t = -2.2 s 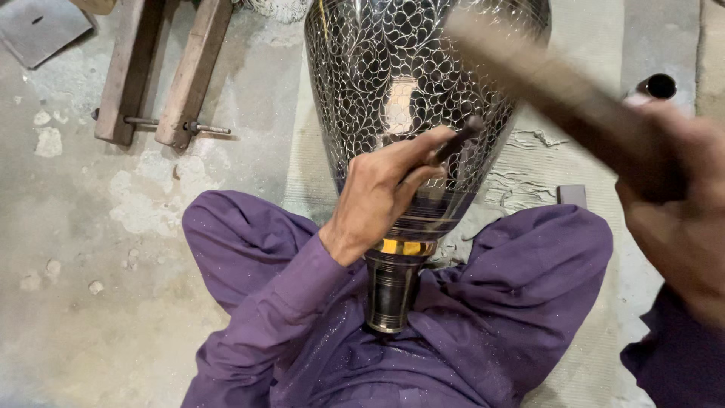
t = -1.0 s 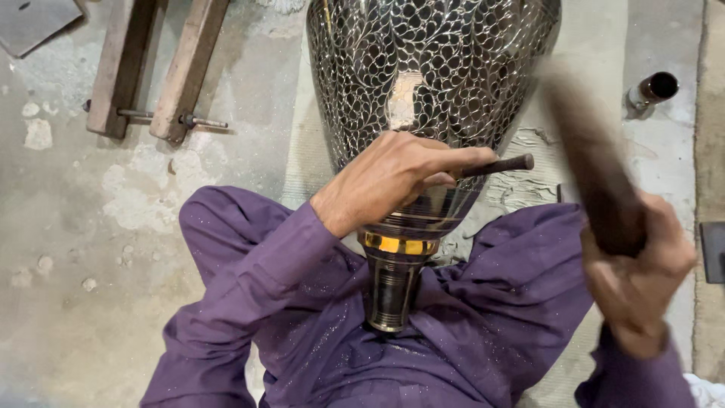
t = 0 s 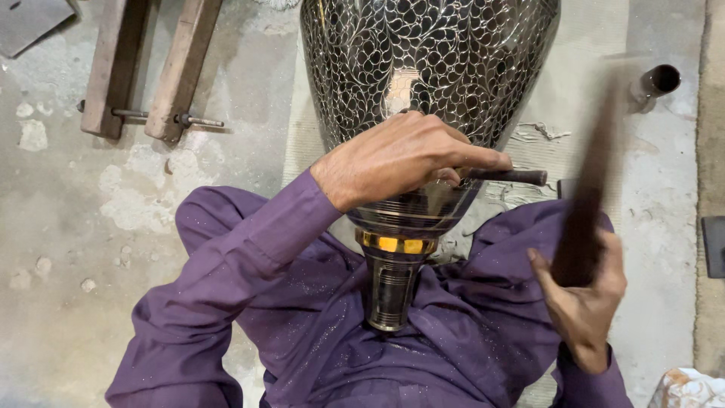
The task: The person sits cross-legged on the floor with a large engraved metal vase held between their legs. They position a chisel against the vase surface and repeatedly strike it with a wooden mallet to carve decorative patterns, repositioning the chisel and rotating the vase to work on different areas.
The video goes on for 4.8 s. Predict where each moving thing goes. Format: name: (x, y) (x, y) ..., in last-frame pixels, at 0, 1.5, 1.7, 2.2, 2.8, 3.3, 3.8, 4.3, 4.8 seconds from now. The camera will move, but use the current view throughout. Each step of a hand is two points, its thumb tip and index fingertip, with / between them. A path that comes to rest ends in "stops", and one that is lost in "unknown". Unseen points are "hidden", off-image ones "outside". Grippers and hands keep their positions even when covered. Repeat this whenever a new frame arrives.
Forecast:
wooden mallet stick: (591, 176) (571, 121) (664, 91) (506, 87) (646, 129) (648, 262) (544, 194) (627, 238) (648, 254)
dark metal chisel: (498, 176) (468, 144) (442, 139) (423, 143) (475, 153) (482, 190) (495, 180) (496, 189) (490, 193)
left hand: (454, 172)/(501, 161) (437, 164)/(465, 125) (430, 164)/(437, 121) (425, 164)/(415, 120) (439, 173)/(471, 141) (453, 173)/(495, 173) (454, 170)/(503, 164) (472, 166)/(512, 173) (459, 168)/(512, 172)
right hand: (534, 248)/(574, 229) (618, 209)/(645, 175) (608, 172)/(621, 150) (608, 159)/(589, 80) (596, 213)/(633, 186) (553, 249)/(581, 240) (521, 256)/(547, 236) (549, 255)/(583, 249) (550, 251)/(577, 248)

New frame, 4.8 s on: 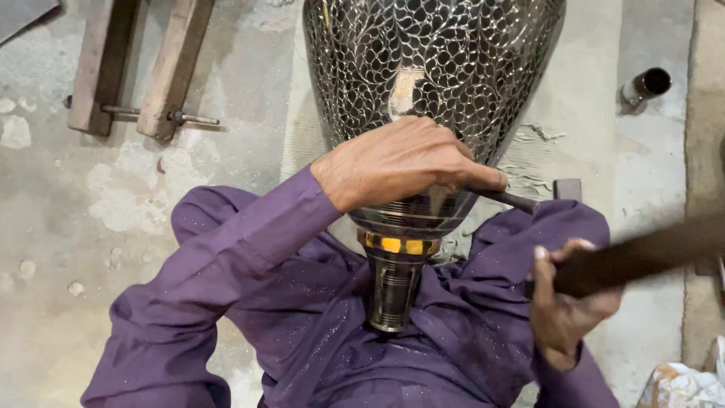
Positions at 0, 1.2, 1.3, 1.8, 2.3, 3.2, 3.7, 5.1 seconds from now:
wooden mallet stick: (646, 255) (602, 102) (687, 98) (553, 48) (530, 125) (599, 186) (551, 193) (603, 225)
dark metal chisel: (494, 195) (469, 143) (456, 140) (423, 138) (454, 153) (501, 162) (499, 188) (491, 198)
left hand: (464, 169)/(516, 174) (438, 165)/(463, 129) (436, 161)/(454, 122) (427, 163)/(420, 123) (437, 169)/(456, 133) (460, 176)/(509, 144) (469, 170)/(513, 170) (454, 172)/(501, 179)
right hand: (550, 252)/(576, 249) (606, 188)/(645, 129) (612, 174)/(628, 108) (609, 131)/(598, 51) (625, 180)/(620, 122) (546, 246)/(578, 229) (524, 259)/(562, 230) (546, 251)/(567, 248)

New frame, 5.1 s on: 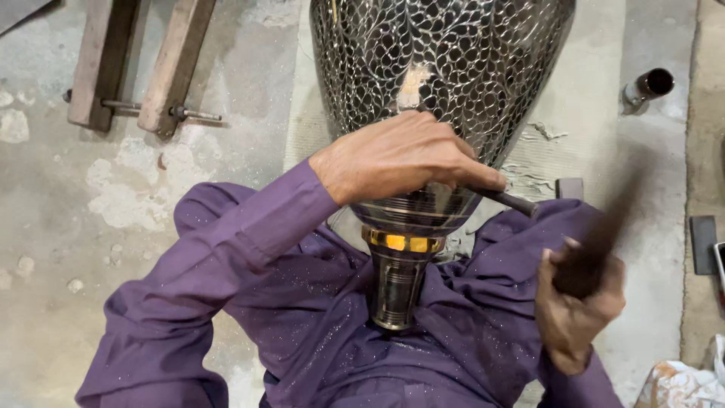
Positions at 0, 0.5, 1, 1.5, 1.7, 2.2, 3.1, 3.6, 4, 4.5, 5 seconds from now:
wooden mallet stick: (606, 223) (631, 232) (657, 188) (698, 226) (554, 111) (503, 91) (579, 107) (628, 227) (661, 255) (671, 198) (634, 46)
dark metal chisel: (496, 196) (490, 186) (482, 167) (451, 138) (453, 144) (413, 138) (488, 140) (494, 178) (492, 186) (473, 138) (462, 129)
left hand: (459, 169)/(507, 177) (446, 155)/(506, 166) (444, 168)/(490, 151) (433, 163)/(450, 121) (434, 162)/(452, 128) (418, 156)/(406, 120) (451, 161)/(492, 131) (463, 163)/(501, 159) (441, 149)/(503, 163) (442, 154)/(474, 120) (437, 154)/(459, 109)
right hand: (549, 249)/(571, 246) (561, 252)/(585, 248) (591, 226)/(618, 216) (693, 183)/(689, 185) (676, 183)/(669, 145) (635, 108)/(583, 54) (623, 174)/(643, 128) (583, 214)/(607, 204) (587, 219)/(608, 218) (616, 187)/(643, 168) (646, 134)/(650, 108)

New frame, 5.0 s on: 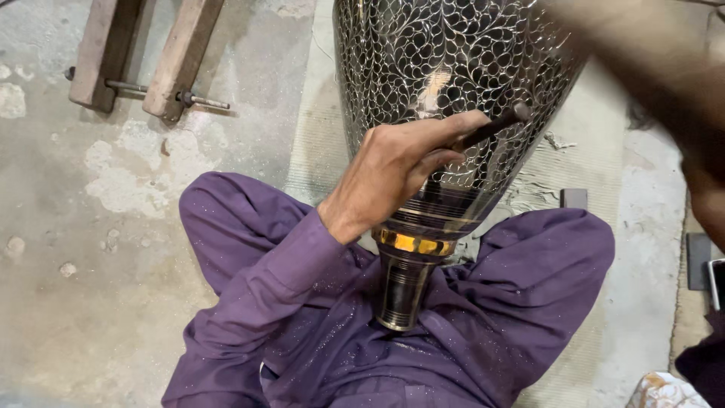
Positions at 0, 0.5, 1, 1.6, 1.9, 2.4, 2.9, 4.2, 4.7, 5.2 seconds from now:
wooden mallet stick: (651, 62) (559, 37) (584, 77) (672, 252) (584, 211) (590, 235) (625, 293) (594, 102) (556, 103) (498, 83)
dark metal chisel: (483, 133) (447, 121) (459, 127) (510, 172) (510, 189) (501, 203) (497, 198) (463, 132) (442, 137) (416, 132)
left hand: (454, 157)/(481, 113) (448, 149)/(448, 108) (455, 142)/(463, 103) (465, 175)/(519, 153) (473, 168)/(511, 174) (468, 170)/(514, 183) (462, 161)/(512, 178) (437, 159)/(457, 119) (432, 158)/(441, 117) (426, 156)/(410, 120)
right hand: (656, 150)/(663, 124) (646, 103)/(638, 57) (657, 134)/(664, 84) (582, 253)/(606, 241) (559, 262)/(596, 251) (547, 258)/(596, 251) (569, 267)/(592, 269) (661, 183)/(660, 134) (669, 136)/(648, 72) (620, 82)/(556, 28)

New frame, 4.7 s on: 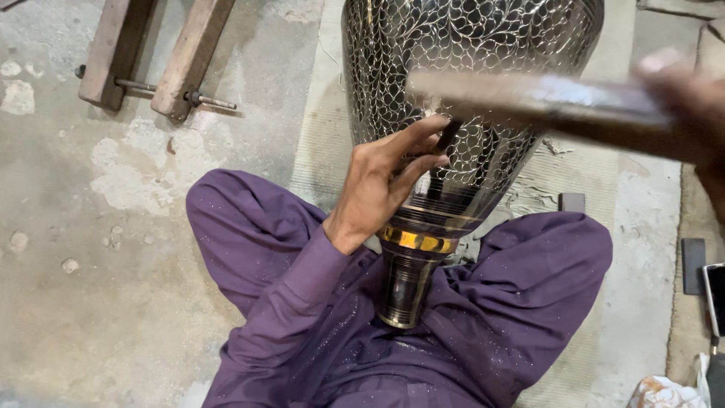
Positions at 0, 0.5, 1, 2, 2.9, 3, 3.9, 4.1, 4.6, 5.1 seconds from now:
wooden mallet stick: (555, 108) (501, 85) (457, 115) (599, 160) (565, 174) (582, 142) (438, 37) (403, 78) (381, 70) (437, 99)
dark metal chisel: (445, 138) (420, 133) (401, 156) (486, 157) (485, 176) (453, 143) (401, 138) (392, 146) (392, 151) (403, 153)
left hand: (436, 159)/(445, 118) (430, 156)/(415, 121) (423, 164)/(398, 143) (450, 172)/(489, 140) (448, 180)/(492, 166) (443, 160)/(464, 127) (418, 162)/(400, 127) (417, 164)/(387, 131) (420, 162)/(388, 138) (423, 165)/(396, 134)
right hand: (664, 140)/(644, 78) (617, 85)/(558, 33) (587, 97)/(502, 11) (655, 214)/(668, 205) (603, 200)/(629, 181) (617, 198)/(639, 168) (573, 78)/(504, 37) (527, 83)/(477, 26) (514, 56)/(456, 4) (529, 85)/(452, 27)

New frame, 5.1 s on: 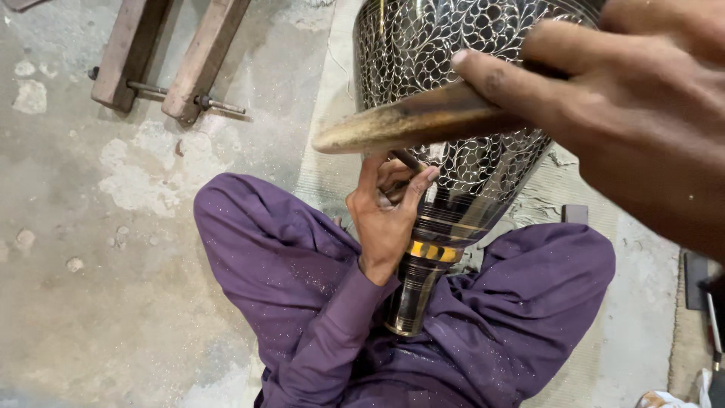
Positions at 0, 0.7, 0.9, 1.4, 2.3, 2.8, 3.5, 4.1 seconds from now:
wooden mallet stick: (447, 111) (533, 112) (691, 141) (566, 233) (670, 160) (556, 147) (591, 137) (628, 296)
dark metal chisel: (410, 162) (462, 153) (475, 167) (485, 202) (473, 161) (443, 155) (468, 156) (497, 219)
left hand: (430, 174)/(403, 142) (447, 175)/(464, 134) (455, 182)/(482, 151) (442, 194)/(486, 190) (448, 179)/(479, 145) (444, 176)/(447, 133) (450, 179)/(471, 136) (455, 195)/(507, 201)
right hand: (538, 100)/(464, 43) (631, 162)/(621, 114) (629, 198)/(647, 162) (594, 249)/(607, 224) (642, 228)/(680, 190) (655, 195)/(638, 126) (634, 216)/(665, 152) (584, 260)/(608, 246)

